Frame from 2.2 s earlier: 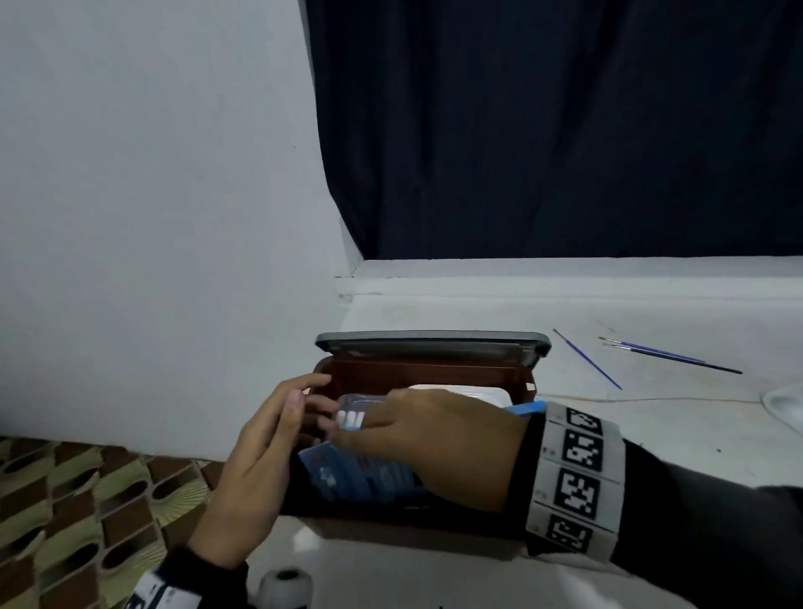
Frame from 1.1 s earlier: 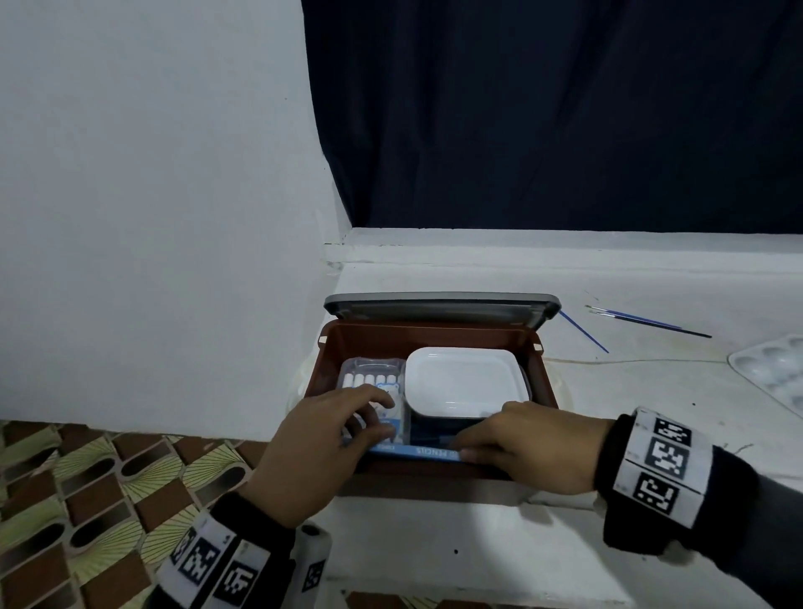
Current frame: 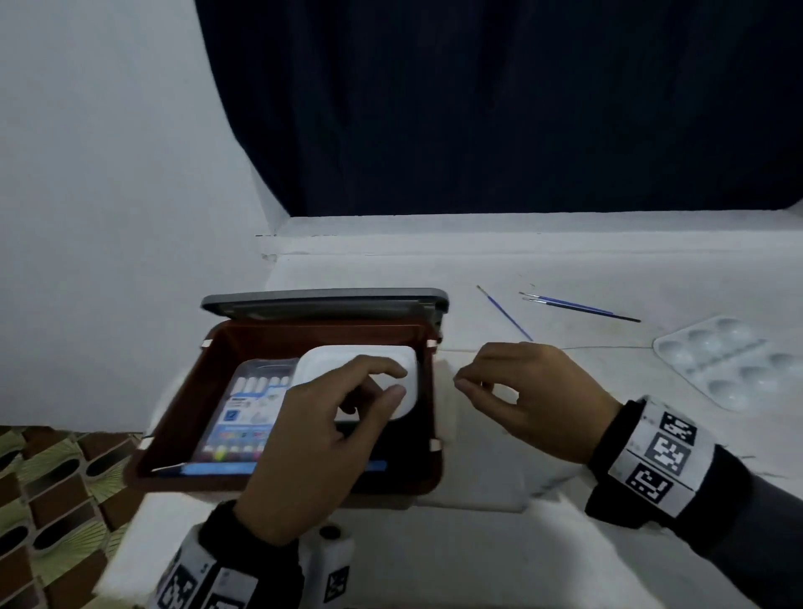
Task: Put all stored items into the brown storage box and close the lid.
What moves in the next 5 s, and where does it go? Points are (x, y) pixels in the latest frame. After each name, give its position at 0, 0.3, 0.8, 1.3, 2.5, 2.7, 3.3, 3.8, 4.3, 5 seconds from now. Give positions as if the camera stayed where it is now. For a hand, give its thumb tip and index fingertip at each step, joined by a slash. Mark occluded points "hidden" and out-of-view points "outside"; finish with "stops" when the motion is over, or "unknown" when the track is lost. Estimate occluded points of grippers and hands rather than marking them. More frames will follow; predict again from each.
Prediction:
thin blue paintbrush: (506, 314) (506, 314) (505, 304) (497, 297) (568, 325) (551, 301) (564, 344) (596, 313) (617, 284) (695, 266)
blue paintbrush: (571, 304) (571, 304) (574, 301) (551, 307) (602, 312) (597, 314) (590, 306) (583, 298) (621, 282) (683, 255)
black paintbrush: (585, 310) (585, 310) (585, 310) (567, 310) (621, 338) (621, 337) (584, 337) (609, 299) (649, 287) (714, 230)
left hand: (396, 396)/(402, 383) (576, 349)/(576, 341) (543, 319)/(528, 311) (516, 305)/(514, 312) (578, 308)/(572, 312) (557, 309)/(559, 301) (564, 348)/(566, 345) (600, 307)/(602, 306) (649, 281)/(625, 303) (618, 282)/(680, 276)
right hand: (458, 381)/(458, 392) (606, 358)/(598, 367) (639, 302)/(620, 309) (594, 302)/(586, 309) (622, 323)/(630, 316) (608, 322)/(625, 317) (603, 340)/(599, 337) (617, 308)/(605, 306) (664, 312)/(635, 295) (695, 251)/(694, 211)

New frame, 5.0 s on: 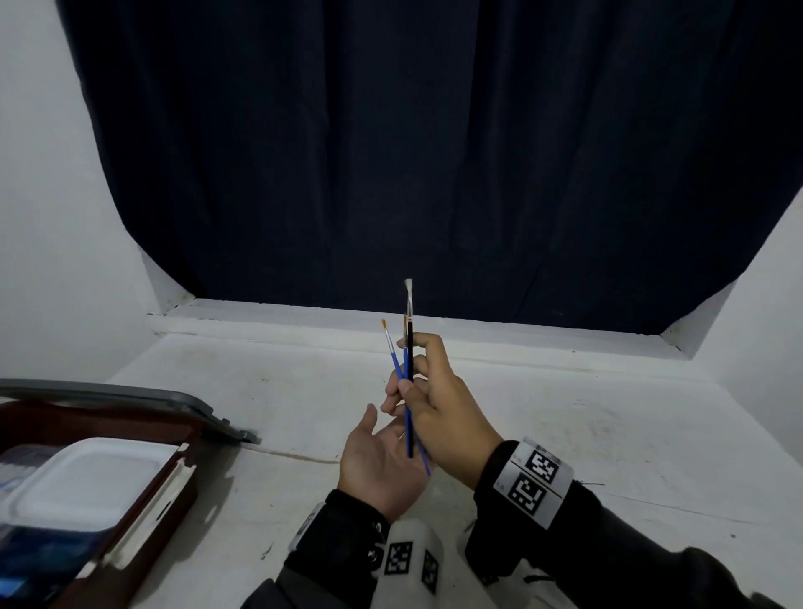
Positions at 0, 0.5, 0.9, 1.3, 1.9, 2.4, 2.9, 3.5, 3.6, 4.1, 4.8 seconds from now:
thin blue paintbrush: (409, 396) (300, 410) (162, 386) (4, 405) (76, 457) (81, 475) stops
blue paintbrush: (403, 383) (306, 390) (171, 373) (11, 395) (78, 461) (68, 477) stops
black paintbrush: (410, 364) (314, 357) (182, 356) (14, 374) (69, 468) (55, 469) stops
white paint palette: (540, 502) (540, 502) (540, 502) (540, 502) (540, 502) (540, 502) (540, 502) (373, 491) (320, 516) (276, 551) (281, 486)
left hand: (383, 400)/(426, 402) (301, 408)/(344, 405) (198, 389)/(220, 385) outside/(1, 401) outside (37, 529)/(89, 522) (119, 516)/(141, 504) (113, 519)/(131, 507) (115, 517)/(129, 509) (114, 517)/(132, 507) (113, 512)/(124, 507)
right hand: (406, 381)/(393, 345) (307, 366)/(296, 348) (179, 377)/(175, 366) (19, 398)/(22, 389) (92, 461)/(102, 455) (99, 482)/(106, 467) (412, 545)/(446, 519) (328, 544)/(346, 525) (303, 562)/(325, 553) outside/(287, 528) (278, 510)/(285, 490)

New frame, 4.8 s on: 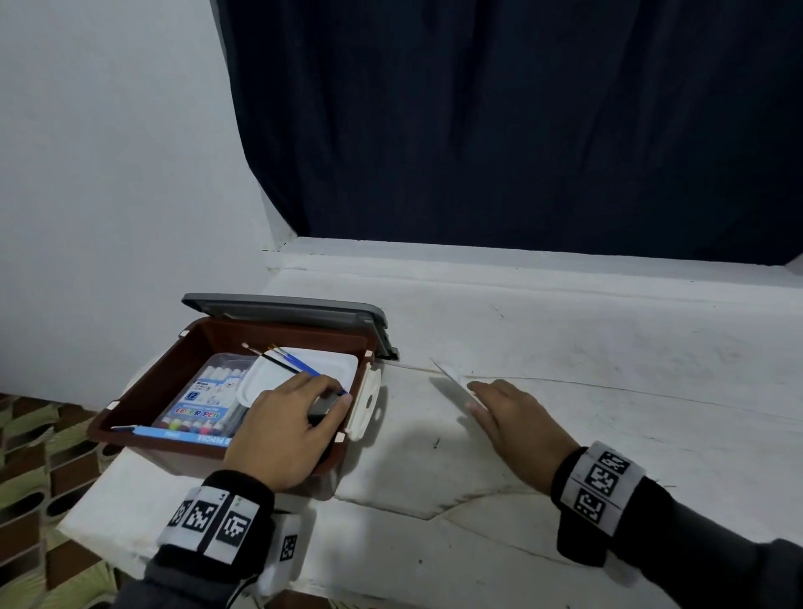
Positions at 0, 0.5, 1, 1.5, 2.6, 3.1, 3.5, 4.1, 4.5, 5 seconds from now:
white paint palette: (462, 387) (438, 307) (239, 347) (295, 381) hidden hidden hidden hidden hidden hidden
gray storage box lid: (289, 310) (289, 310) (289, 310) (290, 310) (258, 373) (248, 386) (270, 388) (274, 388) (268, 388) (291, 358)
brown storage box: (248, 402) (248, 402) (248, 402) (248, 402) (248, 402) (248, 402) (248, 402) (248, 402) (248, 402) (264, 389)
left hand: (349, 396)/(345, 396) (310, 374)/(319, 377) (105, 294)/(121, 292) (179, 312)/(216, 292) (111, 424)/(145, 402) (81, 433)/(107, 422) (130, 391)/(141, 359) (134, 391)/(156, 364) (132, 393)/(173, 360) (181, 351)/(205, 318)
right hand: (469, 404)/(464, 390) (440, 330)/(431, 291) (243, 370)/(189, 317) (223, 412)/(230, 374) (275, 393)/(314, 376) (283, 400)/(303, 384) (333, 383)/(349, 361) (345, 379)/(363, 388) (302, 379)/(354, 360) (326, 353)/(359, 347)

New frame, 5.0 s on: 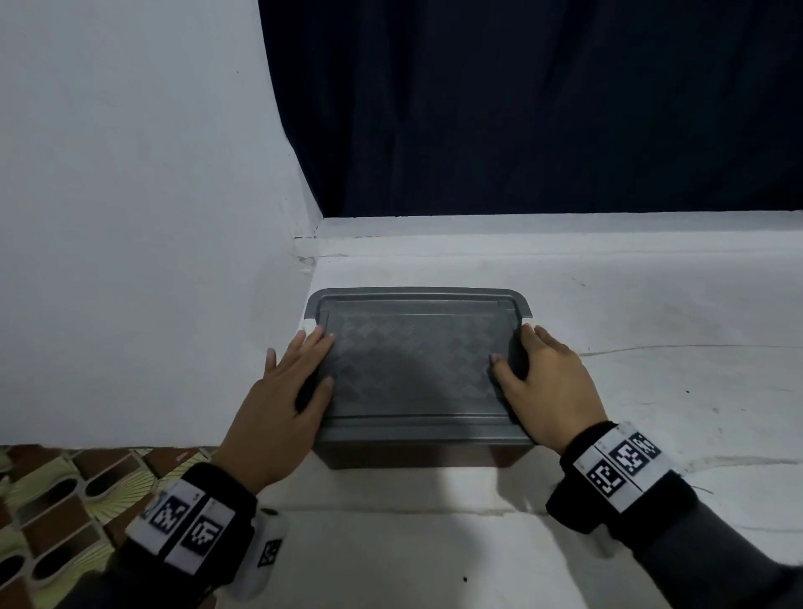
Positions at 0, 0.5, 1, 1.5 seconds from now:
gray storage box lid: (419, 364) (415, 290) (410, 233) (410, 229)
brown storage box: (420, 408) (417, 319) (412, 257) (412, 254)
left hand: (328, 380)/(333, 333) (320, 292)/(326, 267) (326, 235)/(336, 219) (336, 229)/(340, 216)
right hand: (496, 356)/(518, 343) (478, 287)/(487, 279) (462, 228)/(476, 229) (467, 230)/(470, 230)

